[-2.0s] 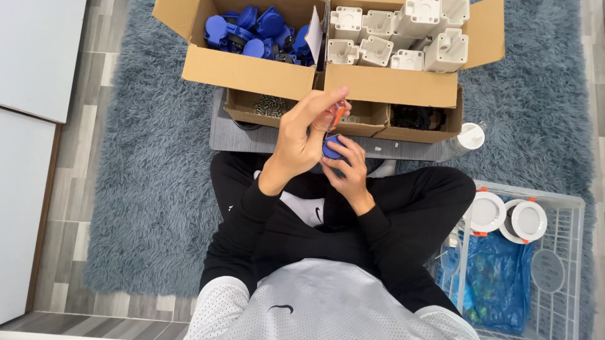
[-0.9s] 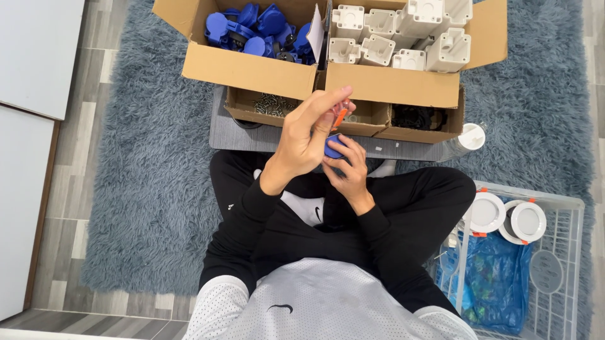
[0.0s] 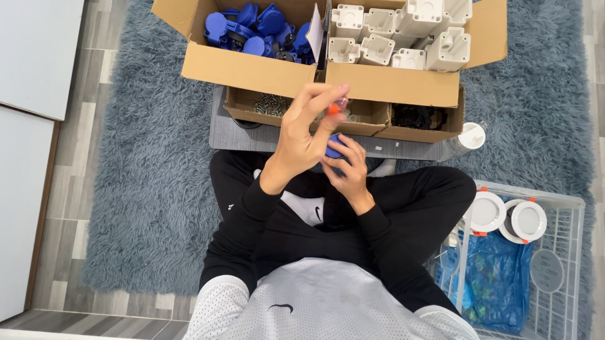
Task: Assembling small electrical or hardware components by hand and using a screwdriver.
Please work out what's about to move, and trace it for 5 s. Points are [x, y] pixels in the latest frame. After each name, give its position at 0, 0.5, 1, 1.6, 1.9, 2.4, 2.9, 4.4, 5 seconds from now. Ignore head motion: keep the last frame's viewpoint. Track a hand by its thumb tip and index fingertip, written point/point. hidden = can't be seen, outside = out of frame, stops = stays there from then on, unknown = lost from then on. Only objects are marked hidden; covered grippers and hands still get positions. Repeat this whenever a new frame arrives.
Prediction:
orange-handled screwdriver: [335, 112] [340, 115] [335, 117] [332, 111] [318, 116] [326, 204] [330, 198] [346, 153] [346, 153]
assembled white socket box with blue lid: [334, 146] [334, 146] [335, 147] [336, 149] [335, 148] [342, 152] [353, 156] [343, 189] [341, 192]
left hand: [343, 117]/[349, 87] [338, 113]/[353, 88] [350, 121]/[348, 87] [349, 122]/[349, 81] [340, 130]/[331, 92] [329, 213]/[340, 213] [328, 213]/[337, 217] [341, 210]/[342, 176] [337, 202]/[339, 179]
right hand: [321, 158]/[323, 159] [321, 158]/[324, 159] [321, 158]/[324, 159] [323, 158]/[326, 160] [323, 159]/[326, 160] [331, 159]/[333, 144] [344, 164]/[357, 151] [351, 195]/[350, 171] [342, 202]/[347, 171]

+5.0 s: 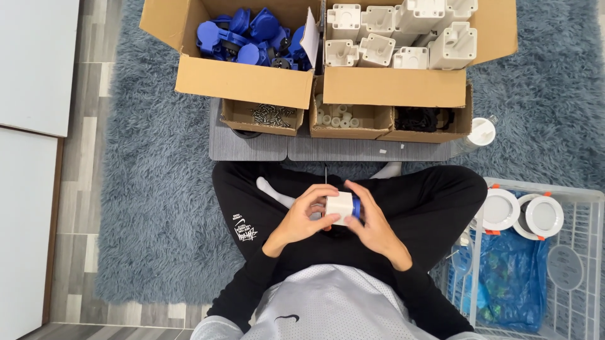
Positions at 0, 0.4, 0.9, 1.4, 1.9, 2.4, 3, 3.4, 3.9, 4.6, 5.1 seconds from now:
left hand: [338, 218]/[339, 193] [335, 217]/[337, 185] [347, 228]/[350, 200] [338, 213]/[342, 194] [344, 224]/[340, 186] [345, 223]/[346, 194] [343, 222]/[342, 194] [332, 202]/[340, 193] [343, 223]/[343, 195] stops
right hand: [343, 218]/[347, 184] [338, 224]/[344, 194] [358, 208]/[353, 184] [339, 226]/[345, 194] [345, 217]/[351, 189] [350, 211]/[348, 190] [348, 213]/[350, 187] [341, 221]/[346, 191] [349, 211]/[347, 190] [347, 213]/[346, 192] [356, 211]/[350, 191]

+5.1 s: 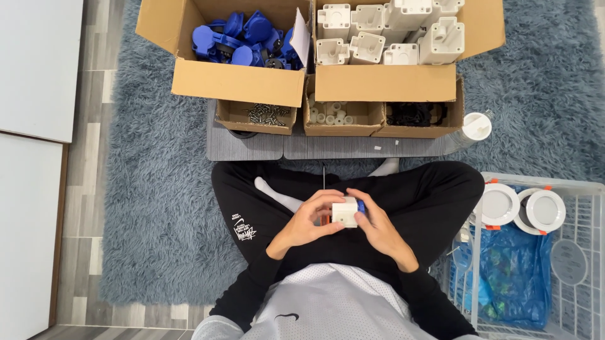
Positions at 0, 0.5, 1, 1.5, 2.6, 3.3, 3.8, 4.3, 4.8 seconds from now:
assembled white socket box with blue lid: [347, 212] [348, 205] [373, 214] [489, 264] [484, 320] hidden hidden hidden hidden
blue flip-lid socket with black back: [256, 27] [256, 27] [256, 27] [256, 27] [256, 27] [239, 42] [228, 59] [323, 187] [335, 167]
left hand: [343, 225]/[345, 199] [344, 222]/[343, 198] [355, 226]/[363, 202] [349, 226]/[357, 211] [332, 207]/[337, 194] [241, 53]/[249, 35] [248, 79]/[256, 73] [326, 195]/[324, 195] [336, 176]/[332, 181]
right hand: [355, 212]/[349, 193] [351, 220]/[354, 186] [369, 225]/[373, 197] [475, 261]/[490, 262] [501, 280]/[509, 272] [432, 183]/[452, 170] [443, 156]/[442, 145] [414, 128]/[416, 137] [410, 126]/[429, 140]

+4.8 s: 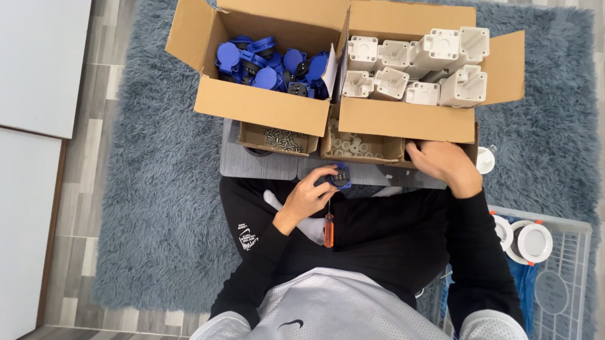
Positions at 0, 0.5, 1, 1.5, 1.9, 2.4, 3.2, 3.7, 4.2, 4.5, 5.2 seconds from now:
blue flip-lid socket with black back: [339, 177] [342, 176] [344, 174] [341, 154] [341, 154] [341, 154] [345, 171] [347, 171] [348, 167] [350, 169] [351, 181]
black rubber gasket: hidden [442, 151] [400, 177] [352, 186] [350, 186] [346, 173] [343, 182] [344, 182] [345, 178] [348, 181] [349, 190]
left hand: [336, 186]/[333, 190] [340, 191]/[331, 192] [340, 186]/[336, 188] [345, 190]/[351, 192] [335, 180]/[343, 181] [335, 181]/[342, 183] [334, 184]/[341, 183] [333, 183]/[341, 182] [335, 179]/[340, 179] [340, 181]/[342, 184] [350, 194]/[338, 174]
right hand: [409, 145]/[424, 159] [431, 150]/[427, 141] [419, 177]/[422, 171] [355, 189]/[356, 187] [357, 184]/[356, 181] [354, 180]/[353, 180] [354, 180]/[353, 179] [352, 179]/[352, 178] [353, 176]/[353, 175] [360, 181]/[355, 182] [360, 189]/[358, 188]

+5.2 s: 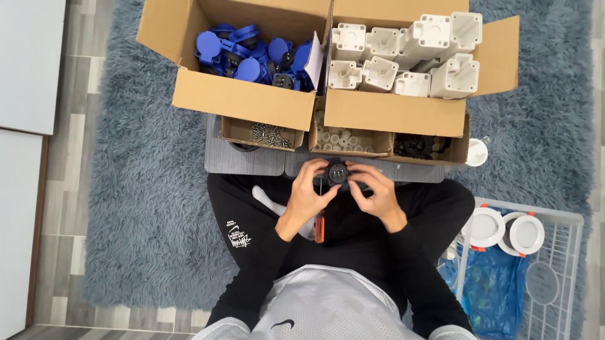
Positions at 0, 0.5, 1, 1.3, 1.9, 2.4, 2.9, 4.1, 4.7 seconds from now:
blue flip-lid socket with black back: [337, 173] [343, 188] [346, 192] [344, 200] [334, 205] [315, 207] [298, 200] [334, 226] [312, 223]
black rubber gasket: [337, 180] [343, 191] [346, 193] [344, 201] [334, 206] [318, 203] hidden hidden hidden
white plastic socket housing: [431, 32] [431, 32] [431, 32] [431, 32] [431, 32] [450, 18] [393, 153] [341, 222] [318, 210]
left hand: [339, 184]/[327, 164] [341, 197]/[337, 177] [347, 204]/[341, 181] [336, 195]/[338, 192] [323, 201]/[331, 181] [315, 215]/[313, 185] [316, 215]/[299, 182] [343, 247]/[337, 204] [323, 222]/[319, 195]
right hand: [349, 180]/[347, 179] [355, 181]/[352, 178] [358, 186]/[356, 183] [355, 194]/[354, 190] [346, 192]/[343, 187] [440, 37]/[415, 0] [380, 175]/[405, 137] [331, 235]/[338, 205] [350, 209]/[350, 170]

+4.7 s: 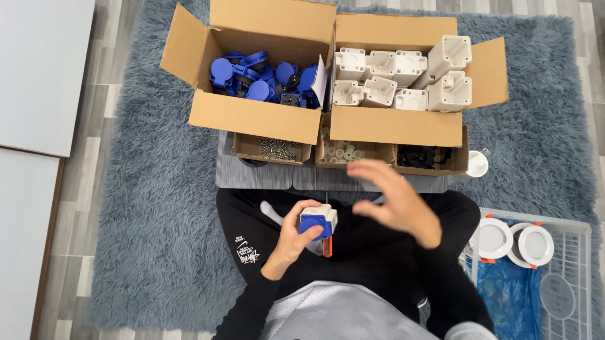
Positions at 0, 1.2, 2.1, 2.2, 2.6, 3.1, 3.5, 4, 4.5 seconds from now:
blue flip-lid socket with black back: [315, 226] [307, 224] [310, 219] [310, 219] [311, 220] [325, 228] [337, 240] [335, 248] [319, 194]
white plastic socket housing: [320, 216] [314, 216] [318, 212] [318, 212] [318, 213] [323, 214] [334, 225] [336, 233] [324, 194]
small white cable gland: hidden hidden [336, 213] [334, 213] [334, 218] [340, 216] [339, 209] [337, 199] [336, 189]
left hand: [326, 228]/[321, 204] [326, 230]/[315, 203] [326, 224]/[319, 203] [326, 223]/[319, 203] [330, 227]/[321, 203] [345, 235]/[325, 205] [351, 241]/[342, 214] [349, 253]/[347, 229] [335, 207]/[321, 182]
right hand: [350, 210]/[348, 173] [331, 141]/[350, 153] [341, 219]/[333, 210] [338, 219]/[332, 210] [336, 221]/[332, 214] [338, 212]/[333, 211] [347, 204]/[335, 229] [338, 218]/[351, 239] [336, 228]/[335, 224]

